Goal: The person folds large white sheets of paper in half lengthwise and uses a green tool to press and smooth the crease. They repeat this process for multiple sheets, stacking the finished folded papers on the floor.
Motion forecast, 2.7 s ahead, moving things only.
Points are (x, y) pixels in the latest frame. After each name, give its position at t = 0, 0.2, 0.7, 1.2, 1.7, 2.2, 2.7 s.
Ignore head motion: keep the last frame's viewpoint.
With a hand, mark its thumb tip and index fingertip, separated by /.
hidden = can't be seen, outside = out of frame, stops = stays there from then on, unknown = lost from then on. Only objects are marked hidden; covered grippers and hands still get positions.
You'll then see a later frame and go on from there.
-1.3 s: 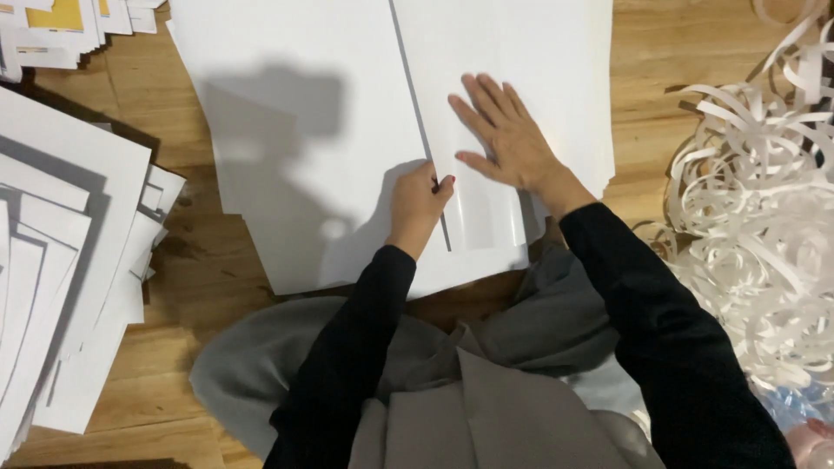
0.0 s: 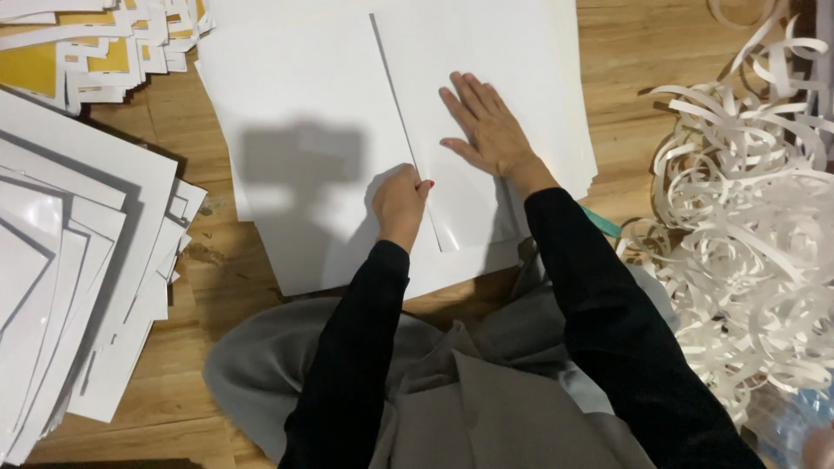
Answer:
green creasing tool: (601, 223) (601, 223) (601, 223) (601, 223) (584, 216) (485, 240) (436, 15)
left hand: (428, 179)/(417, 194) (427, 180)/(416, 193) (440, 200)/(444, 153) (461, 210)/(468, 150) (453, 201)/(469, 156) (446, 194)/(460, 157) (458, 204)/(455, 156)
right hand: (443, 141)/(441, 90) (433, 94)/(438, 38) (418, 70)/(429, 15) (479, 219)/(468, 178) (586, 221)/(590, 204) (508, 231)/(497, 224) (466, 20)/(452, 11)

